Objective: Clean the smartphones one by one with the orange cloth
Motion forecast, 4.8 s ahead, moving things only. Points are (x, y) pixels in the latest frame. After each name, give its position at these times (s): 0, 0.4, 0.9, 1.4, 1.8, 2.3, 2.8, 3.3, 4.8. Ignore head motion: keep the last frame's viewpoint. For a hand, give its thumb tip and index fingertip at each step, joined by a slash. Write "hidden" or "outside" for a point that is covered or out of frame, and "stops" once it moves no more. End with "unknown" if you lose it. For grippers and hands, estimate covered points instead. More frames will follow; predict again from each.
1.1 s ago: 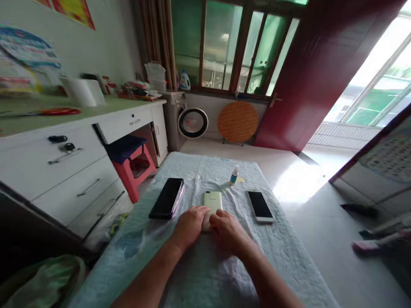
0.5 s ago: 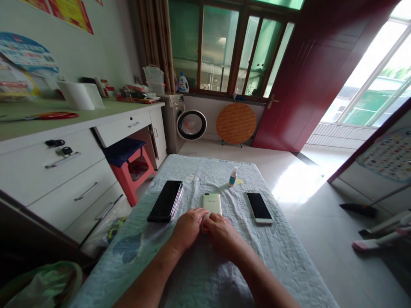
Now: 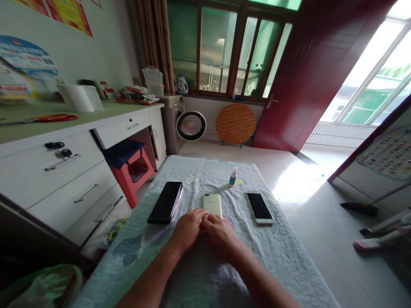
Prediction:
right hand: (205, 229)/(201, 231) (204, 227)/(200, 227) (215, 222)/(214, 225) (205, 227)/(203, 228) (214, 221)/(212, 225) (212, 221)/(210, 225) (211, 218)/(209, 222) (211, 221)/(207, 222) (209, 218)/(207, 222)

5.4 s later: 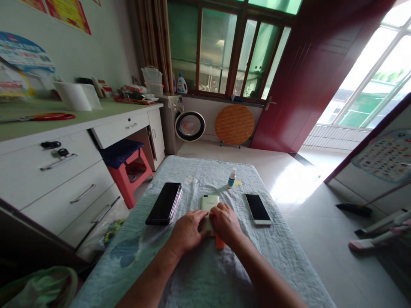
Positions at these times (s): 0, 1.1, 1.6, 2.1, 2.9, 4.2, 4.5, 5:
orange cloth: (219, 238) (210, 225) (228, 220) (231, 225) (229, 215) stops
left hand: (208, 230)/(210, 214) (205, 233)/(205, 228) (206, 235)/(209, 217) (208, 218)/(206, 208) (207, 215)/(205, 208) (211, 214)/(211, 207) (212, 212)/(214, 207) (210, 213)/(211, 209)
right hand: (213, 214)/(211, 218) (215, 224)/(212, 232) (227, 215)/(224, 219) (234, 207)/(232, 210) (223, 215)/(219, 215) (210, 220)/(212, 203) (206, 222)/(209, 204) (203, 229)/(201, 213)

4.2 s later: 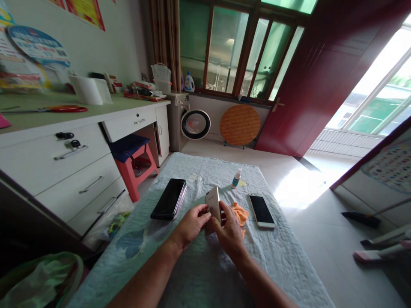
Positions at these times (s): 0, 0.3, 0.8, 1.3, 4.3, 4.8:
gold smartphone with white front: (214, 208) (213, 207) (209, 207) (217, 205) (263, 210) (263, 210)
right hand: (214, 218)/(216, 202) (210, 220)/(213, 202) (206, 227)/(205, 211) (212, 226)/(221, 200) unknown

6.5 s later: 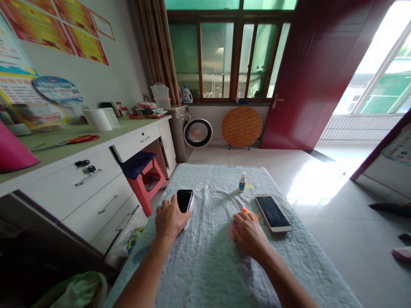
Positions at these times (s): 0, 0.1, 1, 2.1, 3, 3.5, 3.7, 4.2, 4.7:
orange cloth: (252, 218) (250, 220) (243, 221) (226, 227) (225, 218) (225, 217) (224, 219) (224, 218) (225, 214)
black smartphone: (182, 206) (183, 206) (222, 225) (224, 229) (224, 229) (225, 226) stops
left hand: (186, 209)/(176, 197) (186, 209)/(176, 196) (228, 230)/(218, 213) (232, 252)/(223, 223) (231, 255)/(221, 219) (231, 252)/(223, 218) (230, 245)/(223, 221) stops
right hand: (236, 229)/(232, 222) (239, 228)/(235, 218) (242, 216)/(236, 213) (229, 231)/(224, 235) (228, 222)/(222, 224) (226, 219)/(222, 222) (229, 226)/(221, 223) (229, 224)/(220, 222) (226, 215)/(225, 221)

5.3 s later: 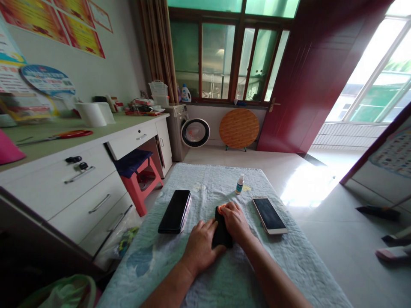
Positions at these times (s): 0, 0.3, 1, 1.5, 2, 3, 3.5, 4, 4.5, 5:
orange cloth: (221, 210) (219, 214) (219, 205) (228, 206) (222, 227) (218, 210) (215, 213) (220, 206) (228, 207) (222, 205)
left hand: (225, 248)/(222, 224) (226, 247)/(223, 223) (226, 247)/(222, 223) (226, 248)/(221, 224) (227, 248)/(221, 226) (222, 246)/(223, 230) (221, 246)/(224, 230) (221, 246)/(222, 229) (222, 246)/(224, 231) (230, 251)/(227, 233)
right hand: (223, 211)/(218, 214) (222, 216)/(217, 219) (219, 206)/(216, 210) (229, 206)/(227, 211) (223, 228)/(221, 233) (220, 213)/(217, 216) (218, 216)/(215, 221) (221, 207)/(219, 210) (228, 209)/(226, 211) (224, 207)/(221, 209)

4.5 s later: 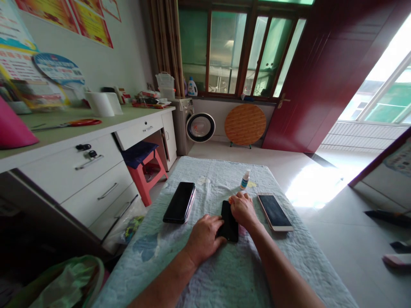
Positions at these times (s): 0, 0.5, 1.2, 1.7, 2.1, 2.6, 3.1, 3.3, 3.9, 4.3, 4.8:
orange cloth: (232, 201) (226, 199) (225, 200) (236, 206) (236, 232) (237, 204) (227, 208) (225, 201) (224, 219) (224, 201) (225, 201)
left hand: (226, 239)/(227, 225) (233, 244)/(231, 227) (232, 241)/(234, 227) (230, 242)/(231, 226) (225, 242)/(229, 226) (225, 241)/(230, 226) (224, 241)/(229, 233) (224, 240)/(228, 234) (225, 238)/(226, 236) (222, 238)/(223, 240) (222, 238)/(222, 240)
right hand: (233, 203)/(230, 205) (228, 201)/(225, 203) (228, 202)/(224, 204) (239, 211)/(235, 212) (237, 231)/(235, 237) (237, 203)/(234, 204) (229, 210)/(225, 213) (226, 204)/(223, 205) (227, 222)/(223, 230) (224, 204)/(222, 206) (226, 204)/(223, 206)

